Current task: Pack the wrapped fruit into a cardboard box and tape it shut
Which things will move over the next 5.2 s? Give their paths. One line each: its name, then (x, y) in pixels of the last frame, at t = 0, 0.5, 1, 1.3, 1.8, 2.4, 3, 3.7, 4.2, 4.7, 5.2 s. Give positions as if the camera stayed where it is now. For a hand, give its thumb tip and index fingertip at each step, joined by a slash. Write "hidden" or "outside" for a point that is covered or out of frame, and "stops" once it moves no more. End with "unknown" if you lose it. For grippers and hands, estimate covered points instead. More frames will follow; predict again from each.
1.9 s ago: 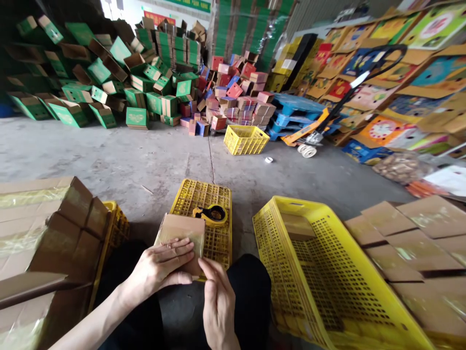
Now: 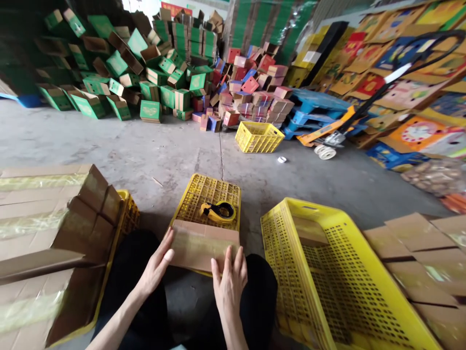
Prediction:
left hand: (172, 249)/(173, 230) (179, 255)/(183, 237) (171, 255)/(174, 235) (176, 258)/(176, 235) (194, 255)/(195, 238) (214, 262)/(219, 248) (185, 254)/(190, 240) (178, 249)/(183, 233) (174, 242)/(171, 225) stops
right hand: (213, 261)/(229, 247) (192, 259)/(203, 241) (175, 255)/(175, 235) (199, 252)/(197, 237) (218, 254)/(220, 240) (222, 258)/(218, 244) (197, 255)/(195, 243) (238, 255)/(235, 241) (239, 254)/(236, 245) (247, 260)/(238, 263) (238, 249)/(233, 245)

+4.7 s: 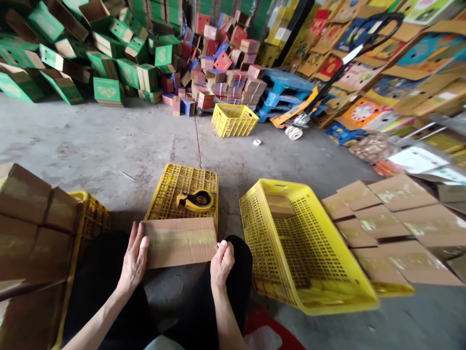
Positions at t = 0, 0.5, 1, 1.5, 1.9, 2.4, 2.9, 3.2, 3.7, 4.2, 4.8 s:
small taped brown cardboard box: (179, 242) (179, 240) (180, 241) (179, 241) (180, 241) (178, 242) (175, 239) (160, 240) (150, 236) (149, 238) (160, 236)
left hand: (146, 237)/(142, 221) (147, 236)/(143, 220) (149, 238)/(142, 221) (149, 238)/(143, 221) (148, 237)/(143, 221) (145, 236)/(136, 225) (141, 230)/(140, 221) (130, 253)/(146, 224) (144, 267)/(140, 228) (121, 267)/(130, 224) (126, 245)/(137, 218)
right hand: (224, 242)/(217, 246) (216, 233)/(211, 229) (202, 237)/(210, 229) (203, 237)/(211, 229) (209, 237)/(208, 231) (214, 242)/(216, 227) (171, 260)/(187, 227) (142, 264)/(154, 234) (141, 253)/(132, 229) (107, 261)/(119, 225) (179, 259)/(182, 236)

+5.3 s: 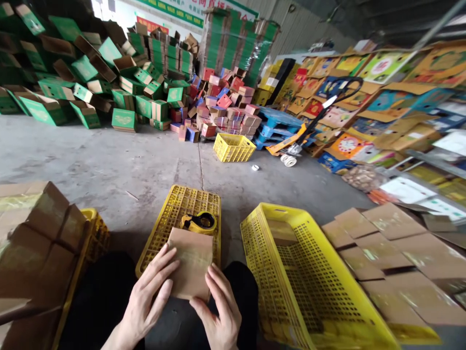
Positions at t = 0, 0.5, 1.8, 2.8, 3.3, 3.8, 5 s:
left hand: (168, 281)/(175, 258) (172, 282)/(179, 266) (165, 309)/(173, 270) (157, 283)/(168, 274) (163, 274)/(171, 248) (141, 274)/(154, 254) (152, 280)/(155, 260)
right hand: (196, 298)/(206, 275) (222, 268)/(206, 253) (184, 306)/(199, 273) (190, 313)/(192, 263) (185, 302)/(208, 255) (152, 289)/(157, 263) (161, 270)/(158, 256)

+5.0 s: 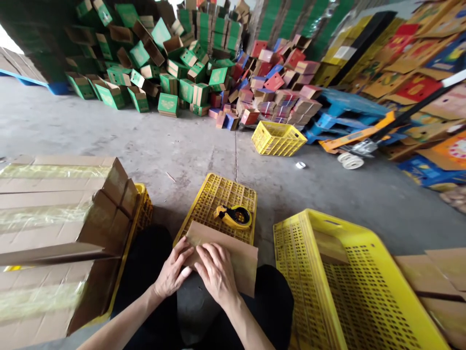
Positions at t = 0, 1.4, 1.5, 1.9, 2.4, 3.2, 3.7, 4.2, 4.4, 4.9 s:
left hand: (189, 266)/(193, 248) (193, 268)/(195, 242) (200, 274)/(203, 243) (207, 275)/(209, 245) (222, 287)/(224, 255) (234, 305)/(238, 269) (237, 311)/(241, 277) (191, 273)/(197, 252) (191, 271)/(197, 253) (195, 273)/(199, 250)
right hand: (199, 261)/(197, 247) (191, 267)/(193, 243) (194, 267)/(196, 244) (229, 277)/(235, 257) (244, 286)/(248, 268) (244, 274)/(244, 259) (246, 295)/(242, 275) (239, 298)/(237, 278) (238, 296)/(235, 276) (229, 299)/(233, 276)

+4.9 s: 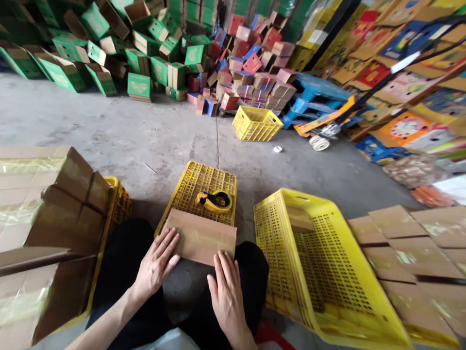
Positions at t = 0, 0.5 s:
right hand: (210, 273)/(213, 253) (172, 257)/(173, 235)

